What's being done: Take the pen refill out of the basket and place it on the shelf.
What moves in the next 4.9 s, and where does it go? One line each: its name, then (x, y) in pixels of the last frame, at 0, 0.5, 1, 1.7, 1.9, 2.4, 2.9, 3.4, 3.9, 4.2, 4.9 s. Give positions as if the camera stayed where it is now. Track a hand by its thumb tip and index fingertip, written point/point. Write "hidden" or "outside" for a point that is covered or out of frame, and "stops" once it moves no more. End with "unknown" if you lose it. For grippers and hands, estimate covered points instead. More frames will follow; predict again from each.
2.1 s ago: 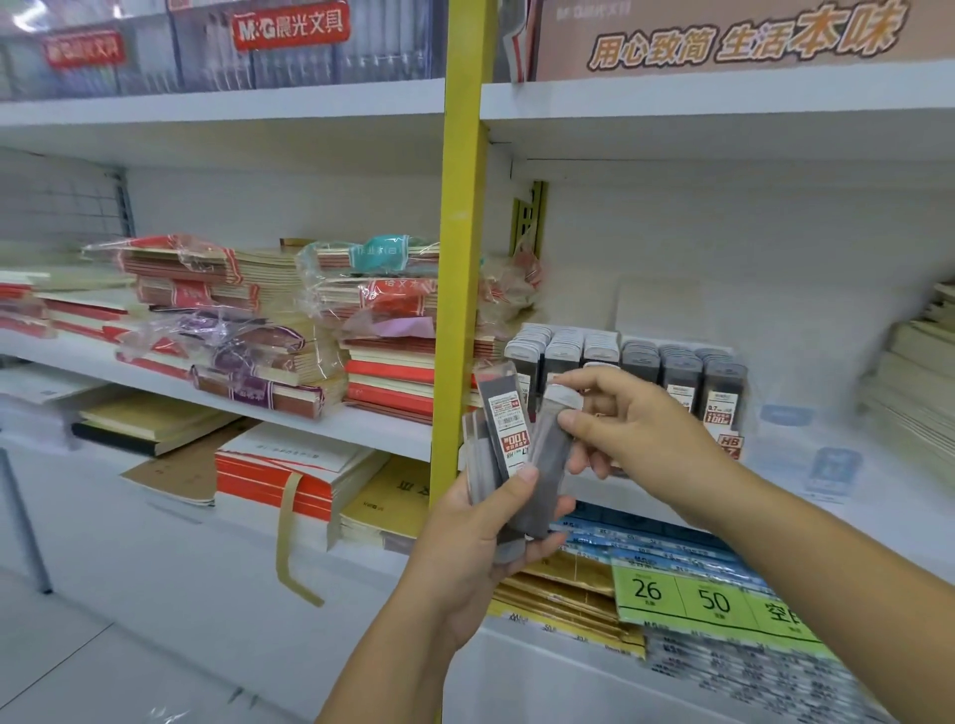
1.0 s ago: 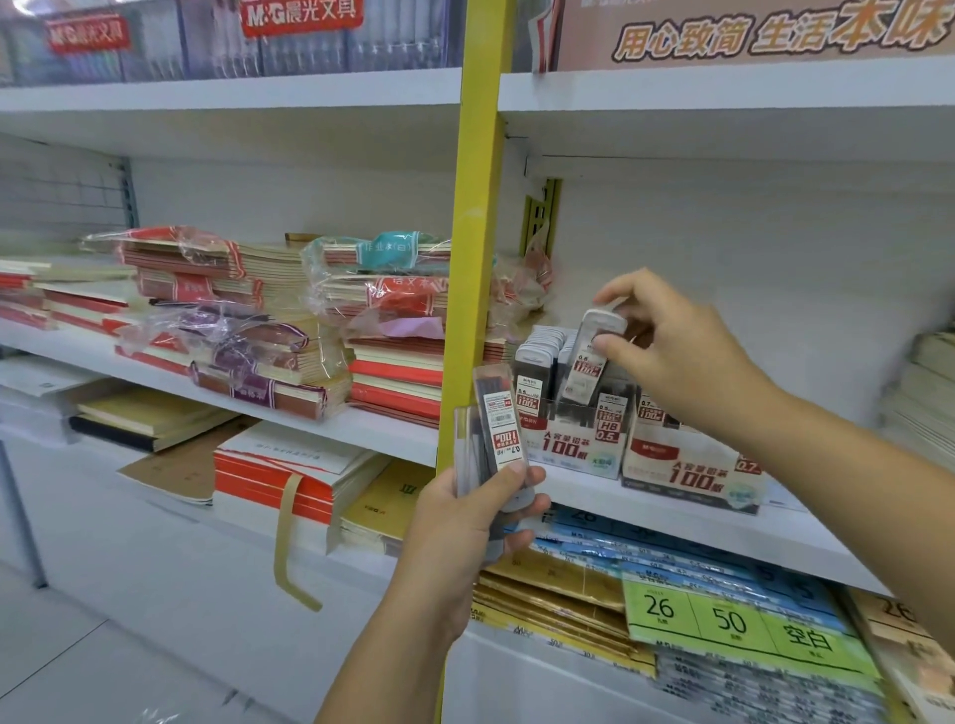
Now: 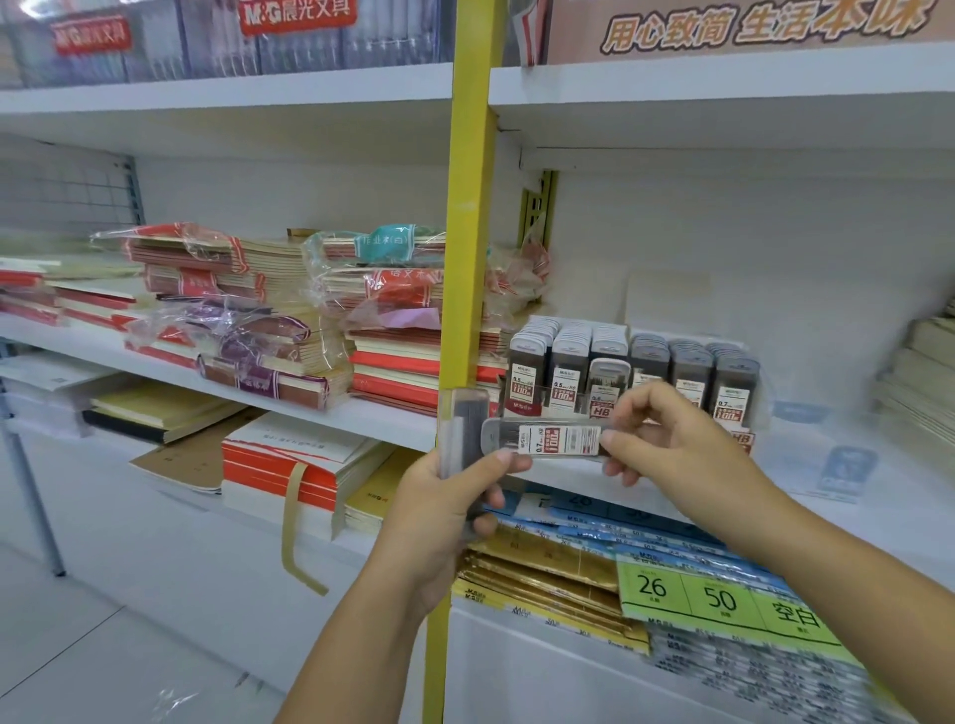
pencil lead refill case: (546, 439) (714, 360) (691, 349) (660, 387) (674, 386) (674, 386) (674, 386) hidden hidden hidden hidden
pencil lead refill case: (472, 430) (539, 429) (551, 441) (577, 450) (606, 451) (638, 477) (695, 418) (654, 394) (665, 391) stops
pencil lead refill case: (449, 433) (515, 424) (519, 432) (536, 441) (561, 446) (526, 445) (544, 436) (553, 439) (597, 473) (613, 466) (701, 335)
left hand: (513, 451)/(512, 443) (558, 458)/(566, 441) (551, 445)/(573, 439) (574, 448)/(584, 431) (604, 456)/(613, 441) (595, 481)/(575, 443) (560, 427)/(590, 430) (562, 439)/(590, 442) (631, 484)/(639, 441) (600, 487)/(591, 443) (605, 464)/(587, 389)
right hand: (598, 435)/(604, 424) (691, 360)/(720, 292) (668, 347)/(695, 278) (662, 360)/(648, 322) (621, 421)/(601, 384) (657, 480)/(652, 447) (674, 424)/(689, 341) (652, 373)/(648, 344) (627, 427)/(609, 417) (671, 451)/(652, 430) (698, 334)/(739, 276)

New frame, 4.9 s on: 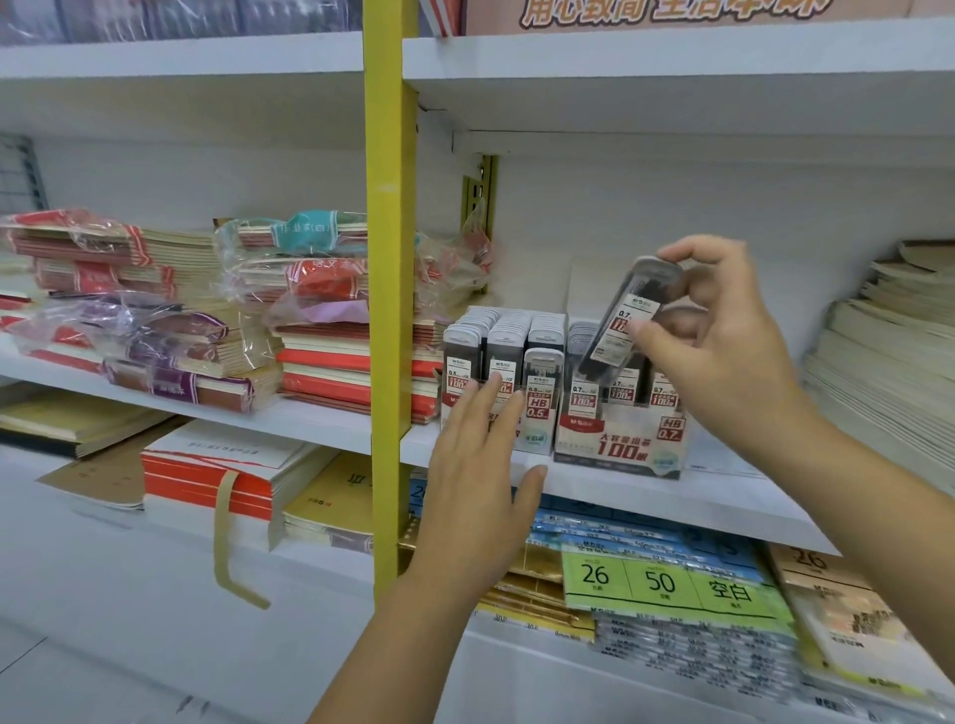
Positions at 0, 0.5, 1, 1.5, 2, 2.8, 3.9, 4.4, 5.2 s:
pencil lead refill case: (627, 321) (585, 383) (588, 384) (588, 384) (588, 384) (588, 384) (588, 384) (588, 384) hidden
pencil lead refill case: hidden hidden hidden hidden hidden outside (631, 626) (604, 573) (584, 388)
pencil lead refill case: hidden hidden hidden hidden hidden hidden (552, 603) (561, 537) (511, 459)
left hand: (542, 456)/(523, 381) (540, 467)/(523, 390) outside/(548, 665) outside outside outside (559, 617)/(541, 582) (568, 551)/(554, 512) (518, 457)/(495, 427)
right hand: (624, 320)/(658, 259) (596, 352)/(581, 329) (689, 621)/(671, 601) outside outside outside (619, 614)/(588, 590) (589, 588)/(615, 477) (589, 379)/(588, 336)

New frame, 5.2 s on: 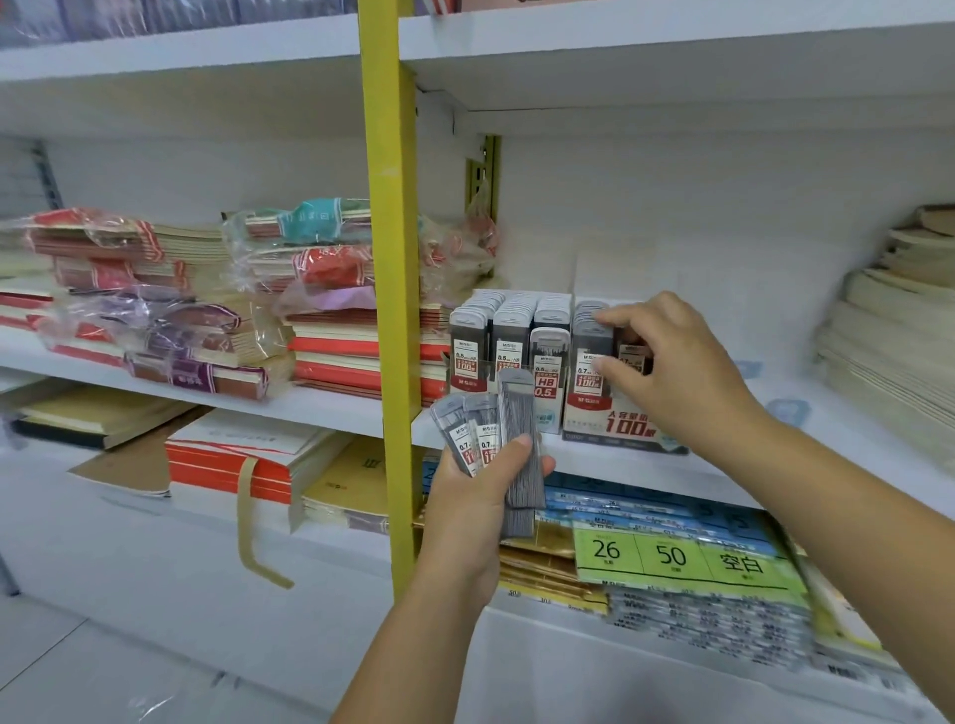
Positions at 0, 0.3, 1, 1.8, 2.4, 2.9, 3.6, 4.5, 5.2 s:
pencil lead refill case: (519, 437) (539, 439) (587, 459) (603, 469) (645, 329) (638, 361) (638, 361) hidden hidden
pencil lead refill case: hidden hidden (552, 491) (536, 491) (535, 470) (546, 480) (602, 464) (635, 358) (643, 356)
pencil lead refill case: hidden hidden hidden hidden hidden hidden (558, 485) (540, 471) (607, 437)
left hand: (526, 435)/(503, 407) (549, 446)/(525, 410) (573, 462)/(563, 447) (570, 475)/(544, 445) (560, 451)/(543, 440) (580, 460)/(555, 442) (606, 485)/(581, 468) (563, 473)/(559, 466) (583, 471)/(579, 475)
right hand: (595, 357)/(594, 314) (619, 368)/(611, 328) (607, 425)/(607, 394) (621, 423)/(612, 396) (666, 292)/(648, 263) (648, 365)/(631, 338) (619, 438)/(595, 414) (647, 339)/(632, 314) (638, 399)/(638, 394)

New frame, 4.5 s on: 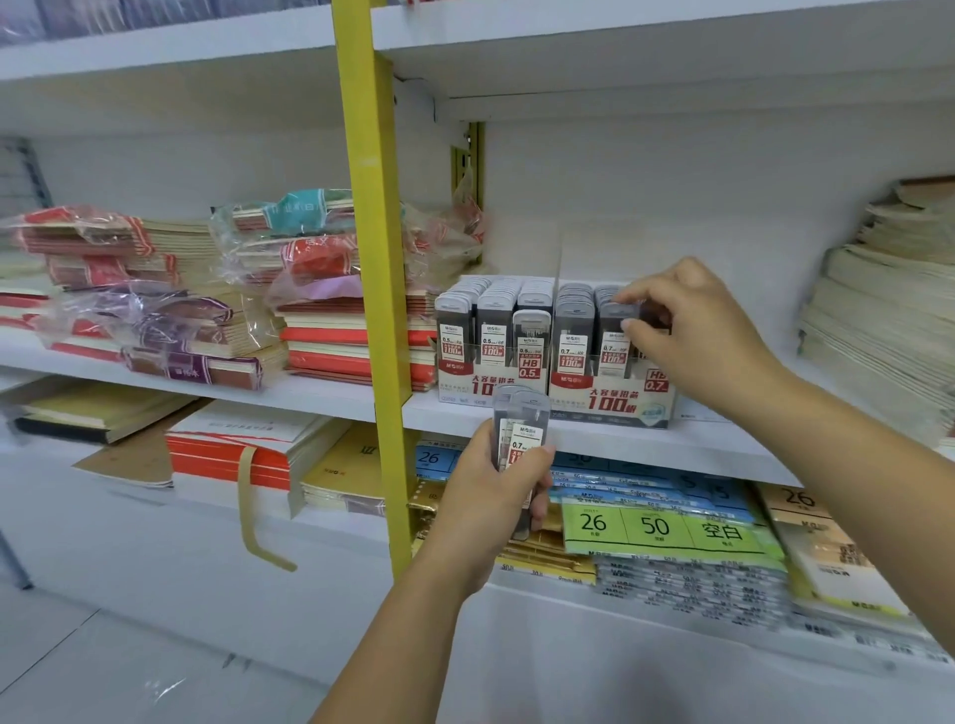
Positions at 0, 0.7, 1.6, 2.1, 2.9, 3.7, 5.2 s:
pencil lead refill case: (524, 448) (584, 412) (613, 344) stops
pencil lead refill case: hidden (521, 456) (518, 454) (551, 449) (661, 336) (653, 341) (653, 341)
pencil lead refill case: hidden hidden (497, 443) (526, 443) (521, 455) (587, 441) hidden
left hand: (546, 449)/(543, 443) (564, 446)/(561, 451) (531, 438)/(541, 439) (565, 443)/(572, 422) (533, 430)/(549, 420) (595, 435)/(612, 433) outside
right hand: (626, 318)/(612, 295) (615, 376)/(616, 371) (633, 330)/(631, 294) (567, 417)/(560, 397) (679, 313)/(669, 280) (593, 402)/(579, 370) outside

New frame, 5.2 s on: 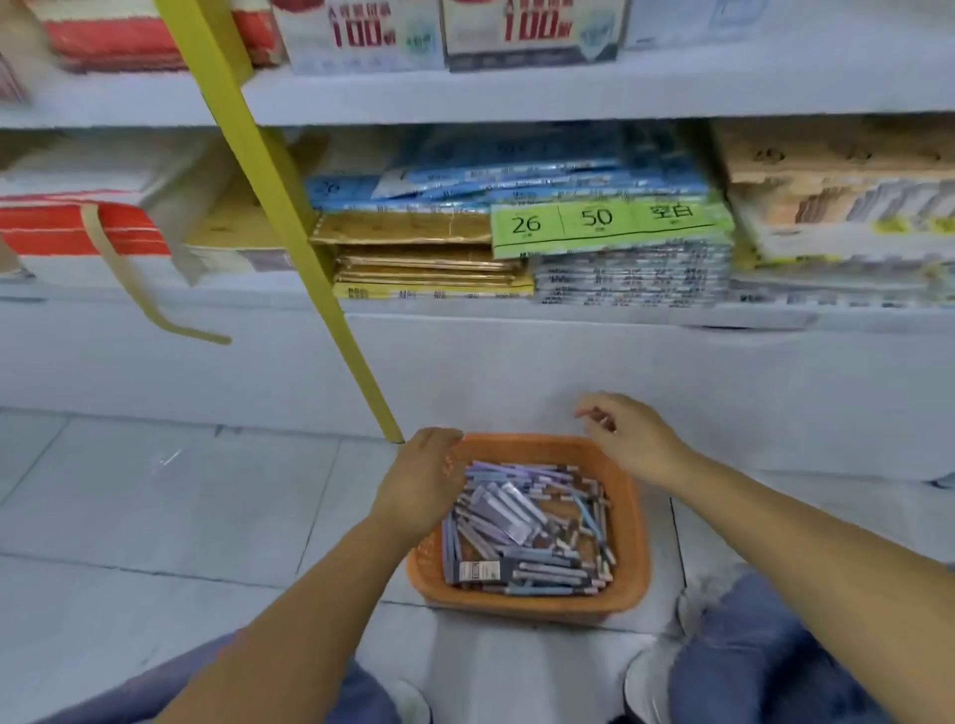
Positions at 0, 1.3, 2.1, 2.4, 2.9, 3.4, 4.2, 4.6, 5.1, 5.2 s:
pencil lead refill case: hidden (562, 486) (498, 330) (481, 213) (533, 89) (477, 92) outside outside stops
pencil lead refill case: hidden hidden hidden (498, 239) (440, 178) (428, 94) outside outside outside outside
pencil lead refill case: hidden hidden hidden hidden (410, 180) (401, 111) (346, 10) outside (397, 33) (380, 50)
pencil lead refill case: hidden (466, 518) (475, 373) (452, 276) (392, 199) (382, 150) (339, 63) (366, 46) (362, 67) hidden
left hand: (461, 464)/(457, 434) (469, 518)/(474, 514) (505, 360)/(518, 341) (507, 267)/(508, 262) (456, 197)/(456, 180) (465, 151)/(459, 117) (417, 42)/(409, 16) (459, 37)/outside (492, 78)/(471, 64) (489, 97)/(451, 57)
right hand: (587, 422)/(573, 420) (567, 502)/(571, 488) (509, 363)/(501, 335) (507, 275)/(515, 177) (534, 163)/(511, 101) (481, 190)/(487, 31) outside outside outside outside

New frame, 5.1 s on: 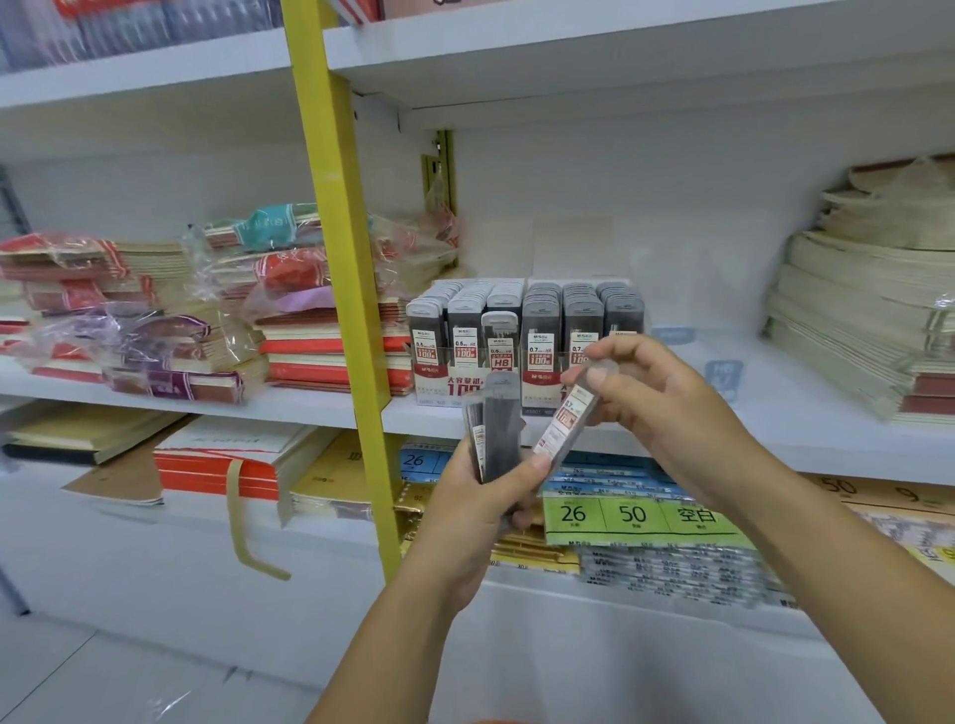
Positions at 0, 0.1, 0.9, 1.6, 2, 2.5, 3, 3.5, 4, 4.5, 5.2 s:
pencil lead refill case: (569, 418) (565, 430) (630, 326) (621, 328) (621, 328) hidden hidden hidden hidden hidden hidden
pencil lead refill case: (501, 430) (488, 432) (490, 427) (533, 433) (540, 426) (577, 361) (626, 345) (621, 341) (621, 341) (621, 341) hidden
pencil lead refill case: (476, 440) hidden hidden (500, 446) (472, 444) (474, 435) (497, 435) (524, 450) (510, 450) (525, 408) (589, 333)
left hand: (558, 461)/(542, 437) (555, 463)/(528, 427) (521, 442)/(524, 427) (544, 447)/(548, 429) (531, 469)/(524, 438) (500, 430)/(506, 421) (505, 425)/(521, 413) (544, 460)/(546, 441) (470, 431)/(469, 410) (479, 395)/(483, 371) (531, 410)/(518, 347)
right hand: (586, 373)/(582, 354) (592, 376)/(582, 356) (640, 303)/(624, 270) (552, 393)/(536, 362) (563, 382)/(550, 355) (606, 332)/(615, 298) (640, 310)/(627, 288) (523, 403)/(502, 368) (542, 434)/(515, 416) (523, 422)/(510, 344) (595, 338)/(594, 279)

